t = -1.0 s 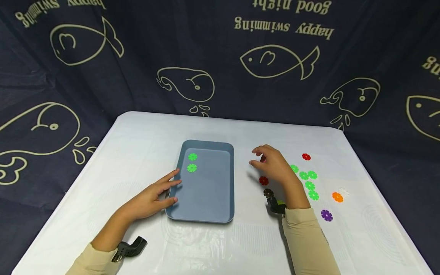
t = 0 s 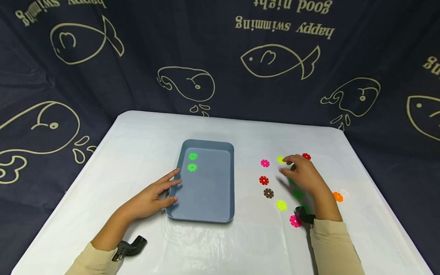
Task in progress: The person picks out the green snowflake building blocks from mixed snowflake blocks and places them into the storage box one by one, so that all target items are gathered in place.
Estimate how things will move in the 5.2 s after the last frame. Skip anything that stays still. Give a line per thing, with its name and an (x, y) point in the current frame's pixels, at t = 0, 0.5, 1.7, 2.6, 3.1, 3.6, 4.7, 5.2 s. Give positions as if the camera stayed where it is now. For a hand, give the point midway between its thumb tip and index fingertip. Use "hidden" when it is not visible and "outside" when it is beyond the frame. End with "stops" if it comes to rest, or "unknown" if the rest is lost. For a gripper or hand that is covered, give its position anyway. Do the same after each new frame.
right hand: (283, 167) (291, 175) (292, 182) stops

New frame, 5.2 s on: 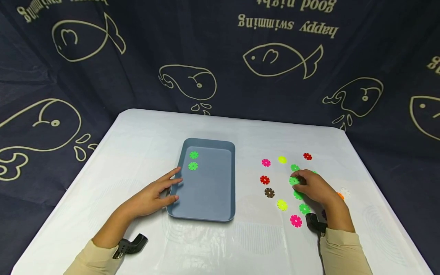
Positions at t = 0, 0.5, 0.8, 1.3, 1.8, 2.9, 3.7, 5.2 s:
green snowflake block: (294, 181) (294, 181) (293, 179) (290, 176) (282, 168) (255, 158) (237, 155) (209, 158)
right hand: (294, 183) (294, 183) (294, 182) (291, 178) (282, 171) (254, 161) (235, 158) (207, 160)

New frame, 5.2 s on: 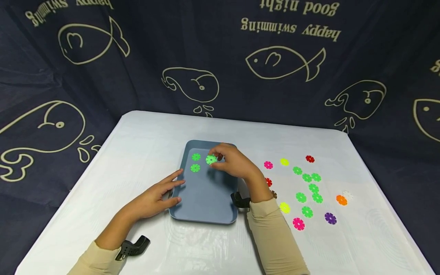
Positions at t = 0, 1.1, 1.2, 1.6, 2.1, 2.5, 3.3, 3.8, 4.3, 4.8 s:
green snowflake block: (211, 160) (199, 165) (198, 166) (196, 170) (194, 176) stops
right hand: (209, 162) (196, 167) (196, 168) (194, 173) (193, 179) (192, 181) (192, 181) (192, 181) (193, 180) (199, 174)

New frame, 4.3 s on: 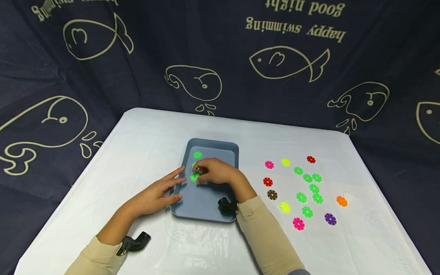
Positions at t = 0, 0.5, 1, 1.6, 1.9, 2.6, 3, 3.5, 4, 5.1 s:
right hand: (194, 178) (200, 172) (218, 173) (242, 179) (268, 187) (306, 205) (305, 215) stops

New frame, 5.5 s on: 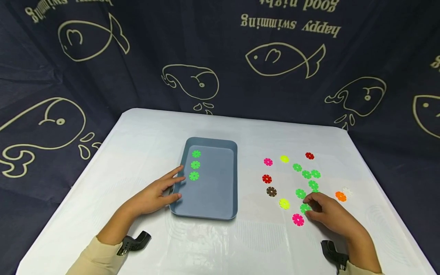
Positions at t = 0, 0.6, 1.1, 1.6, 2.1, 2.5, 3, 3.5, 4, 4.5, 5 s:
green snowflake block: (306, 209) (306, 208) (305, 205) (305, 204) (305, 204) (304, 203) (300, 200) (290, 191) (272, 185) (256, 183) (239, 184)
right hand: (305, 211) (307, 212) (305, 209) (306, 208) (305, 207) (304, 206) (300, 203) (291, 195) (273, 189) (257, 187) (239, 188)

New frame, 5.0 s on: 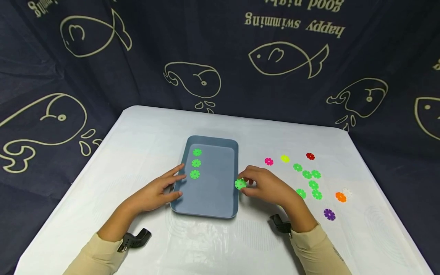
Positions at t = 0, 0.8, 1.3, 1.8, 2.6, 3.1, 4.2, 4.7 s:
green snowflake block: (240, 183) (214, 170) (202, 167) (194, 166) (193, 179) (193, 184) stops
right hand: (240, 187) (214, 174) (200, 169) (192, 169) (192, 182) (193, 187) (192, 185) (196, 177)

